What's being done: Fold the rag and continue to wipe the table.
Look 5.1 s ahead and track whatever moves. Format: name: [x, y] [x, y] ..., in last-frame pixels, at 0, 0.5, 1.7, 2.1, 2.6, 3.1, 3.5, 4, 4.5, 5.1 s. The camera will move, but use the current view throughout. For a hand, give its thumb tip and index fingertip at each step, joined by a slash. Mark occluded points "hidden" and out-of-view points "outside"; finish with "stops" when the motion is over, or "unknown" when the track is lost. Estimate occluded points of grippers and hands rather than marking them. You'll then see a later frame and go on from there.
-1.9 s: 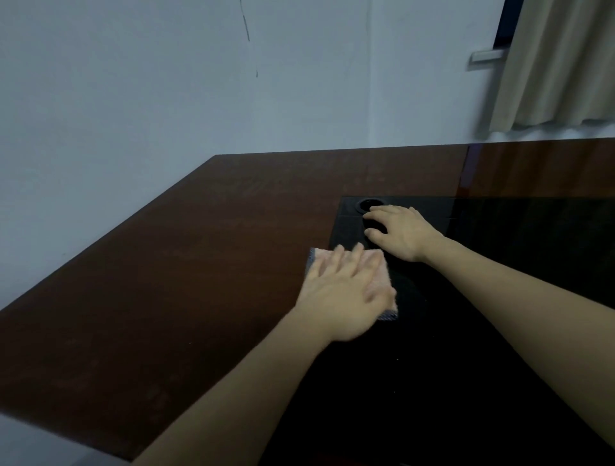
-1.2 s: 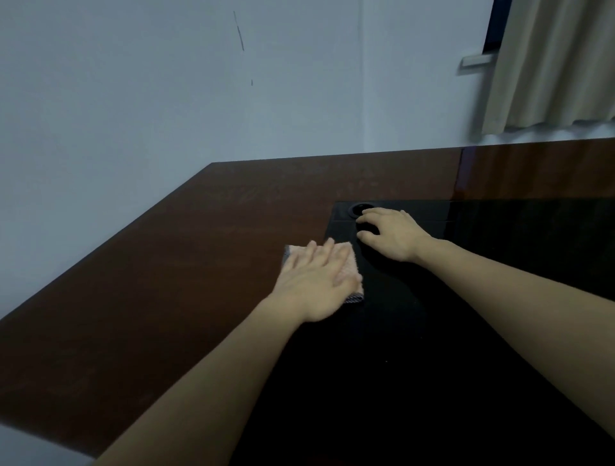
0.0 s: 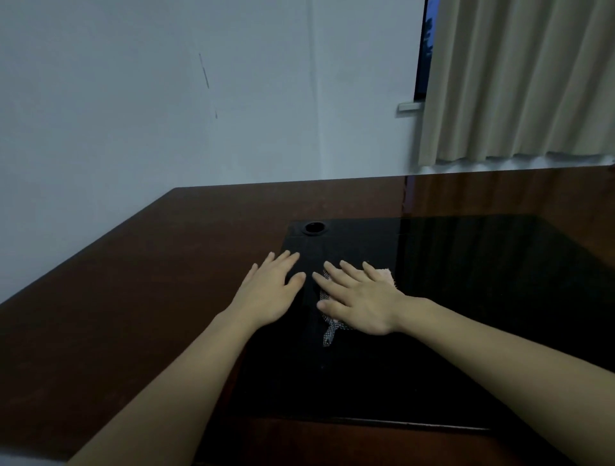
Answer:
folded pale pink rag with checkered trim: [359, 298] [394, 249] [437, 305] [431, 268] [465, 275] [509, 318] [486, 257] [523, 312] [497, 291] [537, 263]
left hand: [302, 271]/[299, 249] [321, 276]/[318, 255] [322, 276]/[319, 256] [323, 276]/[320, 256] [363, 270]/[356, 249] [408, 271]/[400, 250] [412, 275]/[403, 255] [411, 275]/[402, 255] [411, 275]/[404, 255] [436, 272]/[428, 251]
right hand: [320, 302]/[315, 270] [360, 251]/[361, 230] [401, 319]/[379, 283] [388, 271]/[385, 245] [422, 281]/[410, 253] [470, 334]/[440, 290] [442, 257]/[440, 234] [482, 325]/[450, 285] [449, 295]/[436, 262] [489, 262]/[483, 239]

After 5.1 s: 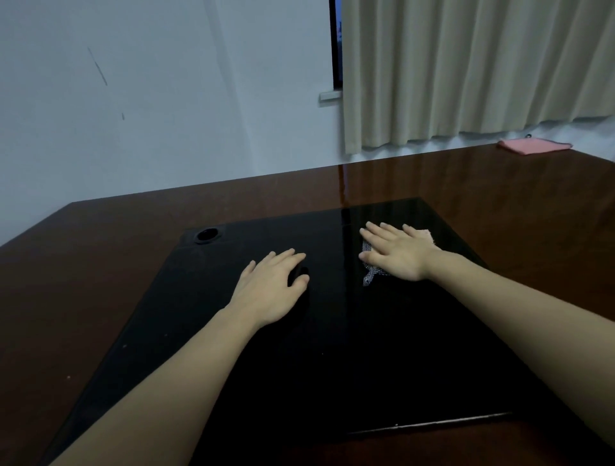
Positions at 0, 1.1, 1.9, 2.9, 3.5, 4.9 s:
folded pale pink rag with checkered trim: [400, 250] [438, 290] [453, 295] [502, 289] [500, 264] [521, 245]
left hand: [305, 271]/[304, 249] [363, 264]/[358, 243] [363, 263]/[359, 242] [409, 252]/[404, 234] [415, 255]/[408, 236] [413, 256]/[408, 237]
right hand: [361, 253]/[362, 229] [400, 301]/[383, 264] [416, 307]/[395, 267] [462, 300]/[439, 262] [456, 266]/[446, 235] [477, 243]/[469, 220]

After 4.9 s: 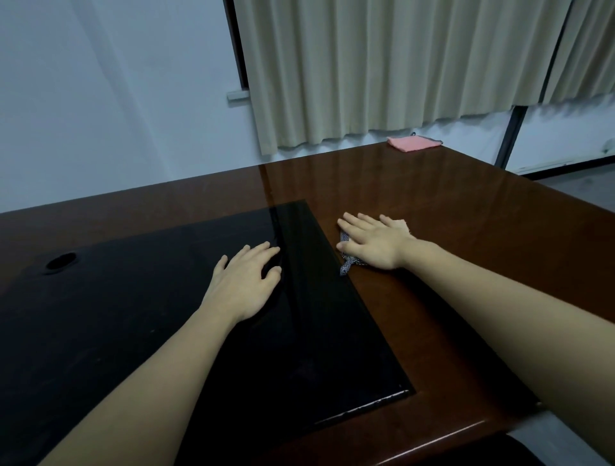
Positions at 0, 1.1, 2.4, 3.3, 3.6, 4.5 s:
folded pale pink rag with checkered trim: [379, 241] [413, 282] [431, 230] [463, 226] [478, 261] [488, 272]
left hand: [276, 264]/[277, 243] [337, 247]/[332, 229] [336, 247]/[332, 229] [394, 235]/[387, 220] stops
right hand: [339, 244]/[339, 220] [378, 295]/[361, 257] [392, 228]/[393, 207] [422, 223]/[421, 204] [442, 267]/[422, 237] [449, 280]/[427, 245]

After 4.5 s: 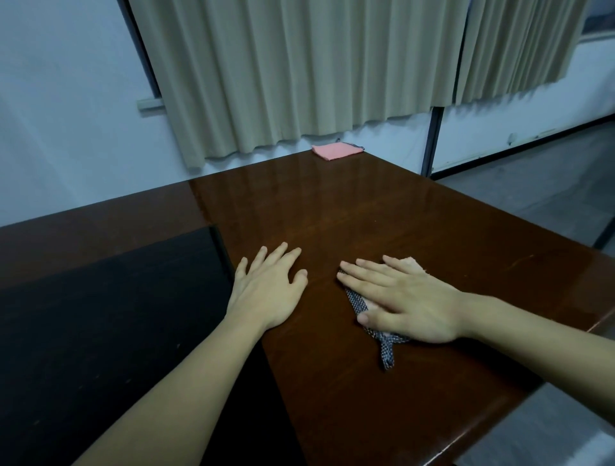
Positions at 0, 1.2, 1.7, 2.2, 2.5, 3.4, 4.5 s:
folded pale pink rag with checkered trim: [395, 297] [429, 226] [439, 275] [428, 224] [449, 275] [489, 266] [522, 261]
left hand: [304, 265]/[298, 244] [362, 255]/[351, 233] [361, 256]/[350, 234] [361, 256]/[351, 234] [361, 255]/[350, 233] [400, 260]/[393, 237] [409, 268]/[400, 245]
right hand: [356, 312]/[337, 271] [390, 226]/[390, 206] [404, 286]/[384, 251] [388, 223]/[389, 203] [413, 286]/[392, 250] [452, 272]/[427, 241] [476, 259]/[464, 230]

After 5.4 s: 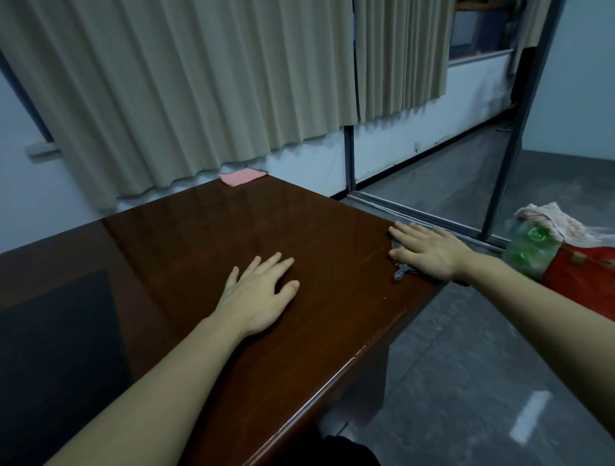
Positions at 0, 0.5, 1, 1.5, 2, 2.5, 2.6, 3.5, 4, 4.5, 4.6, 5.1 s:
folded pale pink rag with checkered trim: [424, 251] [404, 266] [322, 297] [314, 256] [282, 295] [273, 271] [267, 292] [191, 374] [276, 347] [264, 321] [258, 306] [168, 401]
left hand: [297, 277]/[293, 255] [274, 286]/[269, 261] [239, 297]/[236, 272] [200, 307]/[197, 282] [199, 308]/[197, 284] [199, 308]/[197, 283] [200, 308]/[198, 284] [123, 343]/[127, 314] [131, 372]/[136, 336] [92, 374]/[96, 338] stops
right hand: [389, 251]/[390, 227] [369, 270]/[357, 244] [283, 310]/[278, 274] [273, 261]/[279, 237] [243, 305]/[247, 270] [237, 274]/[241, 252] [231, 300]/[230, 270] [148, 399]/[139, 353] [231, 363]/[228, 317] [221, 331]/[220, 295] [216, 313]/[217, 282] [127, 434]/[112, 381]

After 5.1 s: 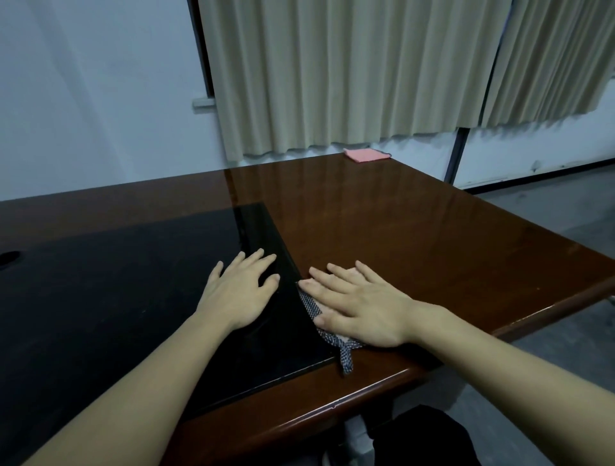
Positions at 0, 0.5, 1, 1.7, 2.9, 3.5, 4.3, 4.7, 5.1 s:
folded pale pink rag with checkered trim: [343, 305] [336, 265] [319, 270] [285, 284] [215, 398] [189, 323] [174, 339] [199, 302] [104, 377]
left hand: [276, 271]/[274, 250] [274, 269]/[270, 242] [200, 281]/[199, 258] [195, 287]/[195, 264] [146, 307]/[148, 282] [106, 320]/[111, 294] [104, 322]/[110, 296] [59, 332]/[65, 303] [8, 355]/[13, 326]
right hand: [317, 315]/[300, 277] [305, 268]/[302, 242] [289, 273]/[281, 248] [256, 293]/[246, 263] [161, 429]/[152, 363] [144, 341]/[143, 300] [126, 361]/[122, 318] [156, 315]/[156, 281] [53, 410]/[41, 360]

